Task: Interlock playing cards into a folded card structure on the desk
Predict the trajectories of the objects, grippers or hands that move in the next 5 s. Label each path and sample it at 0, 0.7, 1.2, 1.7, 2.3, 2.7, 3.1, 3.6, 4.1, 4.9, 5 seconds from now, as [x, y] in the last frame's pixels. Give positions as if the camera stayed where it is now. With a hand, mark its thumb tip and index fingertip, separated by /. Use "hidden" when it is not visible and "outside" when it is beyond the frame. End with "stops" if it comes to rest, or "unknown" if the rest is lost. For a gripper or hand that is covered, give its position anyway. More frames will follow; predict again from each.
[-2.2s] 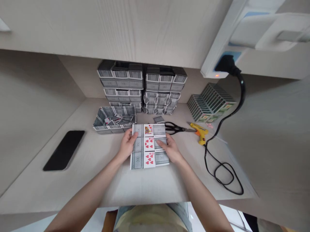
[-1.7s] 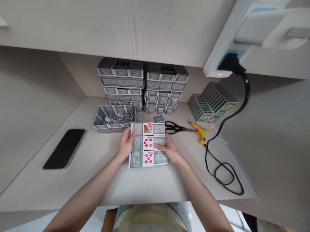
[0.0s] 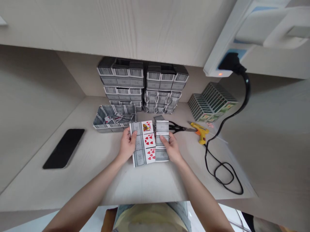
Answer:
card panel with red heart faces: [143, 143] [143, 143] [144, 144] [145, 145] [146, 145] [147, 146] [146, 147] [146, 148] [146, 148] [149, 140] [146, 137]
narrow strip of grey folded cards: [162, 140] [162, 141] [162, 141] [162, 141] [163, 143] [163, 144] [163, 146] [162, 147] [160, 148] [162, 141] [159, 137]
left hand: [137, 132]/[134, 129] [136, 133]/[133, 129] [138, 134]/[135, 130] [139, 134]/[137, 130] [140, 135]/[139, 131] [140, 135]/[140, 131] [141, 135]/[141, 133] [142, 135]/[142, 132] [142, 136]/[142, 132] [144, 137]/[142, 134] [141, 135]/[138, 132]
right hand: [162, 137]/[162, 133] [161, 138]/[161, 133] [161, 138]/[161, 133] [162, 137]/[161, 134] [163, 137]/[162, 134] [162, 137]/[161, 132] [164, 135]/[160, 133] [162, 137]/[159, 137] [159, 139]/[157, 138] [164, 134]/[162, 133] [161, 137]/[158, 134]

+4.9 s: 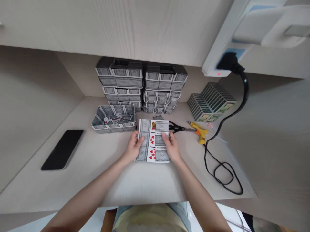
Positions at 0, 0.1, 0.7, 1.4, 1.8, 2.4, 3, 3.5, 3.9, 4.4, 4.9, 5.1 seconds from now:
card panel with red heart faces: [148, 140] [146, 138] [145, 140] [145, 146] [145, 148] [147, 145] [146, 147] [146, 147] [146, 141] [144, 153] stops
narrow strip of grey folded cards: [162, 141] [158, 137] [156, 140] [157, 147] [157, 148] [159, 146] [154, 157] [153, 156] [157, 146] [156, 152] stops
left hand: [144, 137]/[141, 134] [140, 136]/[137, 132] [142, 138]/[139, 134] [143, 137]/[138, 126] [143, 139]/[140, 128] [146, 139]/[142, 126] [145, 145]/[148, 136] [145, 143]/[148, 136] [143, 137]/[143, 131] [145, 137]/[144, 136] stops
right hand: [164, 135]/[162, 133] [160, 137]/[157, 134] [157, 140]/[155, 137] [160, 139]/[167, 127] [159, 140]/[167, 127] [162, 138]/[170, 127] [165, 135]/[162, 131] [171, 131]/[159, 135] [163, 136]/[161, 134] [161, 136]/[158, 139] [162, 136]/[159, 138] [162, 136]/[160, 137]

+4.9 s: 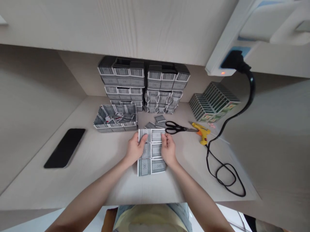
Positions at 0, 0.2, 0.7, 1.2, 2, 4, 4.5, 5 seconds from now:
narrow strip of grey folded cards: [158, 150] [159, 150] [160, 149] [162, 149] [164, 148] hidden [171, 146] [171, 146]
left hand: [146, 136]/[145, 135] [146, 136]/[145, 135] [146, 136]/[145, 135] [145, 136]/[144, 135] [145, 136]/[144, 135] [139, 132]/[140, 131] [142, 134]/[143, 133] [143, 134]/[142, 134]

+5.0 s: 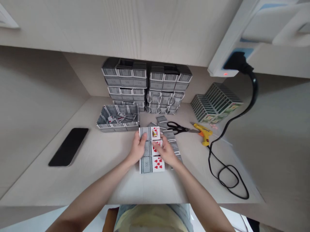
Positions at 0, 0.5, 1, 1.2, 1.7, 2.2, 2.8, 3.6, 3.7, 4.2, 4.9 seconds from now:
card panel with red heart faces: [152, 150] [150, 147] [145, 141] [144, 139] [148, 139] [155, 155] stops
left hand: [145, 135]/[144, 135] [143, 133]/[141, 134] [138, 130]/[135, 128] [139, 130]/[134, 125] [147, 136]/[140, 128] [154, 140]/[154, 138] stops
right hand: [156, 142]/[155, 138] [156, 144]/[157, 149] [153, 151]/[151, 148] [155, 149]/[152, 147] [155, 148]/[153, 150] [160, 141]/[159, 142] [161, 140]/[161, 144] stops

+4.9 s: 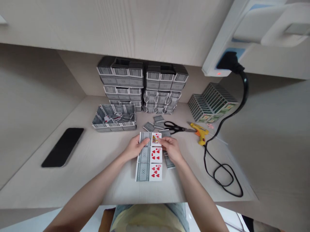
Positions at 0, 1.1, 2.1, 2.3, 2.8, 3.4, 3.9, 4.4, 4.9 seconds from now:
card panel with red heart faces: [150, 156] [147, 152] [147, 142] [145, 140] [137, 150] [139, 143] [146, 150] [142, 139] [146, 144]
narrow strip of grey folded cards: [167, 152] [173, 137] [166, 125] [166, 126] [154, 145] [153, 142] [160, 158] [163, 139] [163, 139]
left hand: [149, 139]/[149, 137] [143, 132]/[147, 135] [139, 124]/[142, 128] [134, 122]/[138, 126] [134, 123]/[149, 122] [132, 122]/[140, 119] [142, 126]/[148, 123] [132, 123]/[136, 123] [139, 127]/[139, 124]
right hand: [159, 140]/[159, 143] [176, 131]/[176, 131] [166, 134]/[169, 125] [165, 136]/[166, 129] [155, 148]/[150, 138] [154, 151]/[151, 151] [152, 152]/[149, 152] [163, 135]/[163, 133] [163, 134]/[164, 131]

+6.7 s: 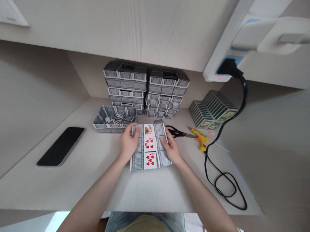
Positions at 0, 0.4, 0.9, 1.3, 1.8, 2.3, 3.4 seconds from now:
card panel with red heart faces: [144, 146] [144, 146] [144, 146] [150, 138] stops
narrow strip of grey folded cards: [163, 143] [162, 143] [162, 143] [168, 139] stops
left hand: [139, 129]/[137, 124] [139, 129]/[136, 124] [141, 129]/[134, 121] [150, 138]/[145, 128] stops
right hand: [162, 139]/[165, 126] [158, 143]/[164, 127] [157, 145]/[165, 127] [163, 139]/[173, 124] [164, 139]/[172, 124] stops

